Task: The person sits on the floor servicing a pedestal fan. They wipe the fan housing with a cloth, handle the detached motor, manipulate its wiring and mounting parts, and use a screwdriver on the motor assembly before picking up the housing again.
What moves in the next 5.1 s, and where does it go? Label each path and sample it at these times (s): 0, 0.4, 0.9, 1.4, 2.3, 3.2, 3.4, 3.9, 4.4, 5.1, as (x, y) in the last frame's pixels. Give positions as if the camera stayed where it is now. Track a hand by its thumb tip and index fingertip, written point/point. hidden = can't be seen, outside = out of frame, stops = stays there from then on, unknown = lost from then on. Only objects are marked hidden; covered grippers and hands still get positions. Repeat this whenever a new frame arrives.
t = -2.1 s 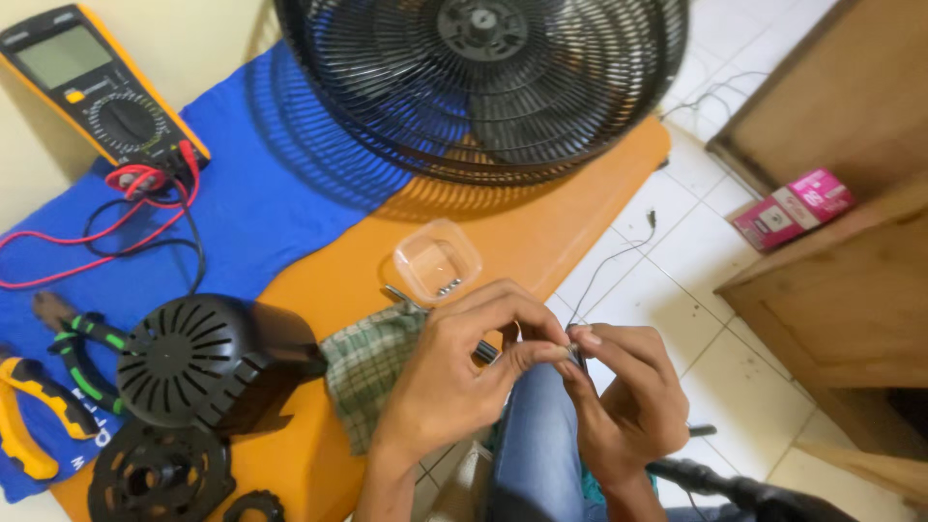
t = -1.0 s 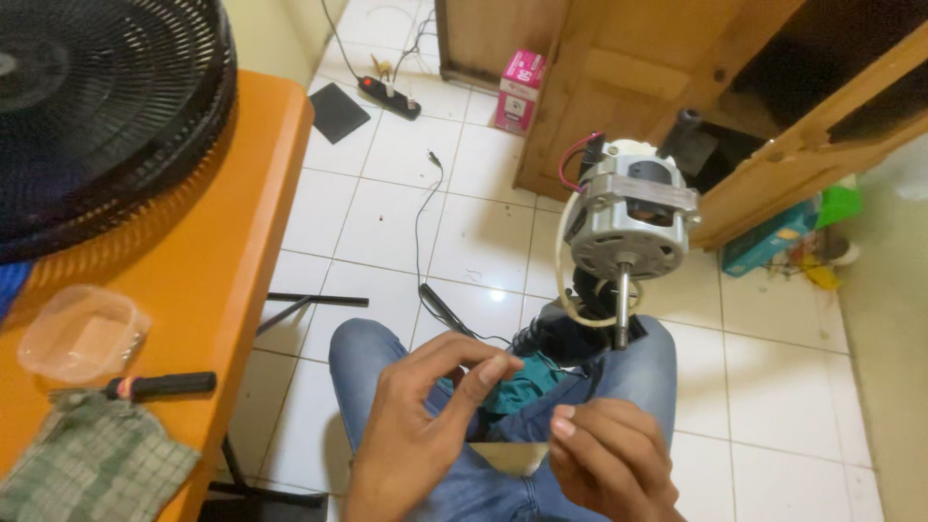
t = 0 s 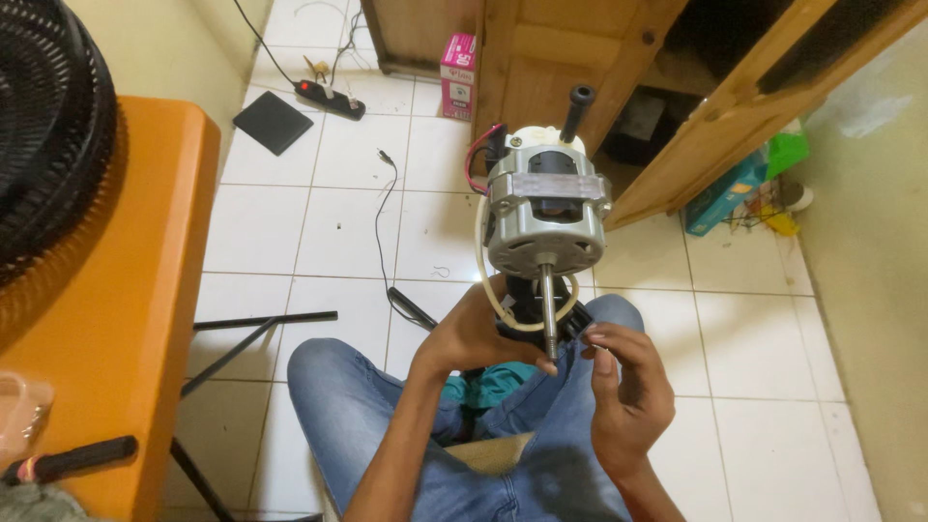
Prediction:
silver fan motor on black pedestal stand: (547, 206) (514, 208) (434, 259) (442, 275) (508, 284) (616, 307) (631, 325) (628, 321) (625, 325) (637, 288)
left hand: (544, 373)/(551, 299) (547, 362)/(534, 288) (544, 320)/(522, 295) (499, 326)/(502, 309) (507, 289)/(479, 262) (516, 358)/(458, 311) (558, 443)/(511, 398) (469, 327)/(463, 300) (489, 263)/(506, 234) (497, 253)/(525, 262)
right hand: (600, 349)/(599, 335) (587, 351)/(584, 337) (574, 345)/(571, 332) (552, 353)/(548, 339) (559, 347)/(561, 333) (570, 376)/(577, 356) (561, 380)/(571, 360) (657, 379)/(649, 374) (713, 495)/(709, 463) (751, 342)/(746, 327)

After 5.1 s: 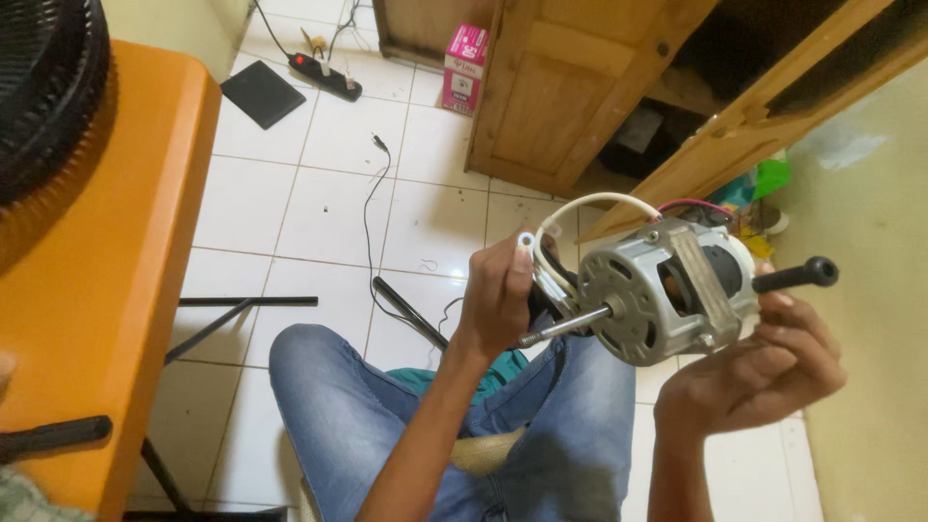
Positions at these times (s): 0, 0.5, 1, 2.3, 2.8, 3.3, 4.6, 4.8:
silver fan motor on black pedestal stand: (670, 290) (660, 318) (654, 299) (610, 290) (602, 296) (601, 286) (523, 228) (526, 221)
left hand: (524, 244)/(545, 256) (522, 281)/(561, 260) (525, 286)/(558, 237) (533, 310)/(545, 213) (544, 324)/(529, 217) (555, 324)/(535, 200) (574, 291)/(459, 274) (574, 295)/(462, 269)
right hand: (783, 351)/(771, 337) (754, 299)/(751, 297) (770, 282)/(734, 276) (666, 219)/(639, 225) (685, 266)/(659, 261) (513, 316)/(525, 302) (553, 224)/(503, 218) (549, 225)/(504, 219)

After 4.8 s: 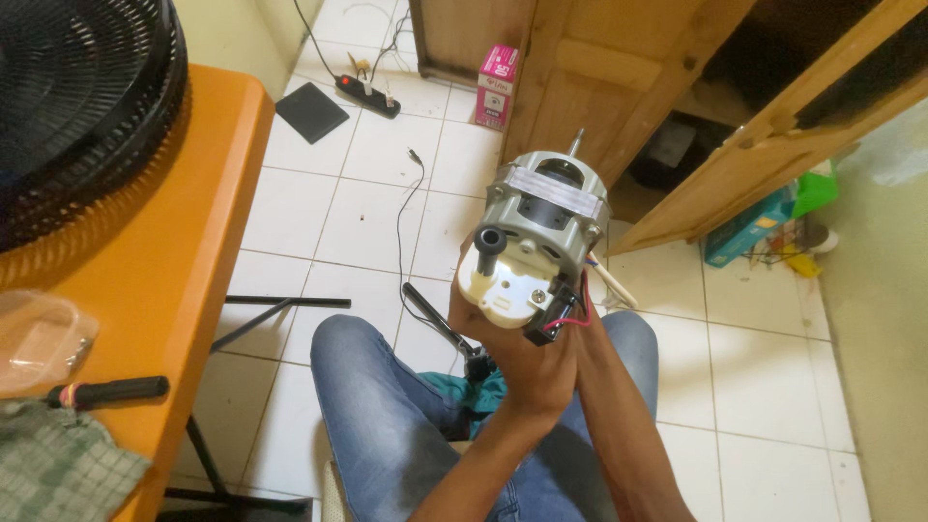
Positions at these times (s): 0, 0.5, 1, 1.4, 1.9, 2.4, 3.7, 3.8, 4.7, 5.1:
silver fan motor on black pedestal stand: (539, 222) (543, 226) (561, 199) (568, 168) (572, 119) (554, 85) (563, 51) (566, 54) stops
left hand: (579, 287)/(472, 259) (590, 271)/(478, 239) (604, 256)/(537, 204) (616, 226)/(533, 169) (623, 169)/(539, 115) (582, 147)/(499, 93) (570, 125)/(520, 50) (573, 133)/(519, 57) (536, 161)/(533, 140) (552, 160)/(537, 143)
right hand: (565, 229)/(523, 223) (564, 223)/(529, 211) (565, 201)/(535, 184) (566, 180)/(546, 158) (556, 249)/(562, 234) (569, 210)/(549, 207) (576, 174)/(557, 184) (575, 177)/(556, 189) (585, 184)/(577, 178) (593, 192)/(586, 185)

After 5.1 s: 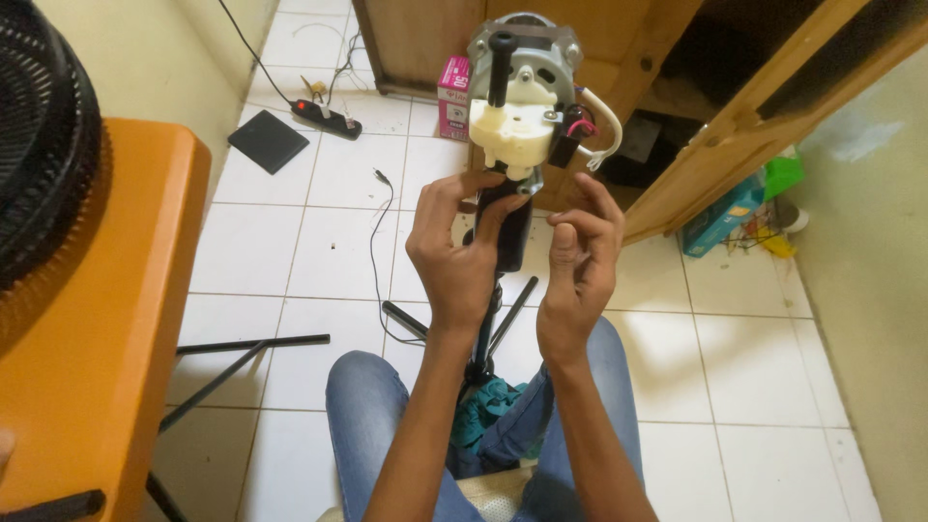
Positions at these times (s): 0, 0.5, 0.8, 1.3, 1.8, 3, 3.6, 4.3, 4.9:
left hand: (514, 196)/(496, 180) (511, 195)/(507, 181) (508, 192)/(500, 179) (517, 181)/(504, 171) (496, 180)/(486, 166) (500, 193)/(436, 134) (493, 178)/(481, 119) (495, 180)/(484, 135) (500, 196)/(486, 147)
right hand: (563, 228)/(555, 219) (548, 231)/(536, 220) (544, 232)/(533, 223) (545, 231)/(531, 222) (535, 229)/(524, 220) (529, 214)/(519, 204) (542, 219)/(533, 202) (527, 258)/(534, 239) (534, 266)/(532, 242)

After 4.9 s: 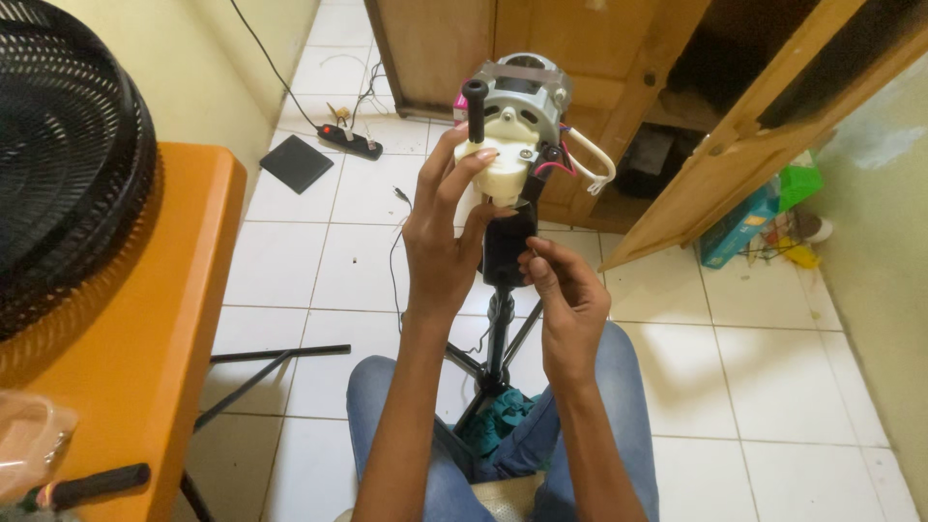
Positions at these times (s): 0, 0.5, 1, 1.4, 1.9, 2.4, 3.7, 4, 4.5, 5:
small metal screw: (528, 252) (567, 240) (591, 199) (598, 220) hidden hidden hidden hidden hidden hidden
left hand: (500, 197)/(483, 153) (519, 216)/(483, 152) (532, 222)/(487, 153) (534, 218)/(491, 154) (535, 226)/(495, 162) (546, 227)/(497, 161) (529, 208)/(497, 158) (531, 205)/(505, 163) (530, 203)/(495, 157) (532, 206)/(492, 157)
right hand: (534, 262)/(533, 241) (568, 250)/(567, 232) (595, 206)/(590, 192) (606, 222)/(594, 211) (562, 236)/(554, 225) (538, 237)/(538, 220) (551, 253)/(547, 240) (546, 255)/(543, 245) (540, 253)/(541, 245) (537, 250)/(535, 250)

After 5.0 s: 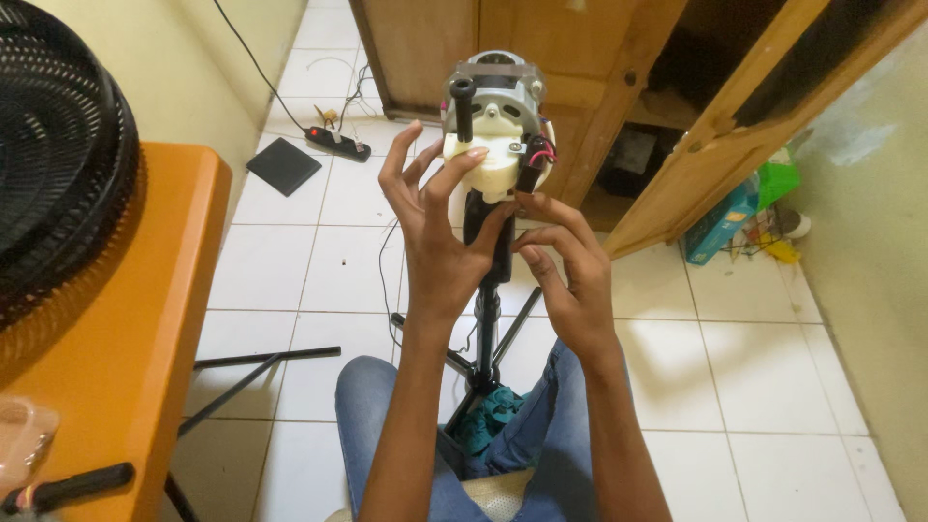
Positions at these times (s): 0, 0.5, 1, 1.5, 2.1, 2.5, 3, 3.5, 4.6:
left hand: (515, 202)/(474, 153) (512, 211)/(467, 158) (512, 207)/(475, 155) (511, 198)/(483, 158) (474, 183)/(479, 157) (483, 188)/(484, 160) (478, 191)/(484, 161) (484, 196)/(474, 162) (461, 194)/(449, 165)
right hand: (521, 246)/(519, 246) (523, 251)/(520, 252) (517, 250)/(519, 245) (521, 252)/(521, 252) (524, 249)/(519, 247) (533, 248)/(525, 243) (539, 252)/(534, 242) (534, 254)/(528, 242) (541, 219)/(529, 188)

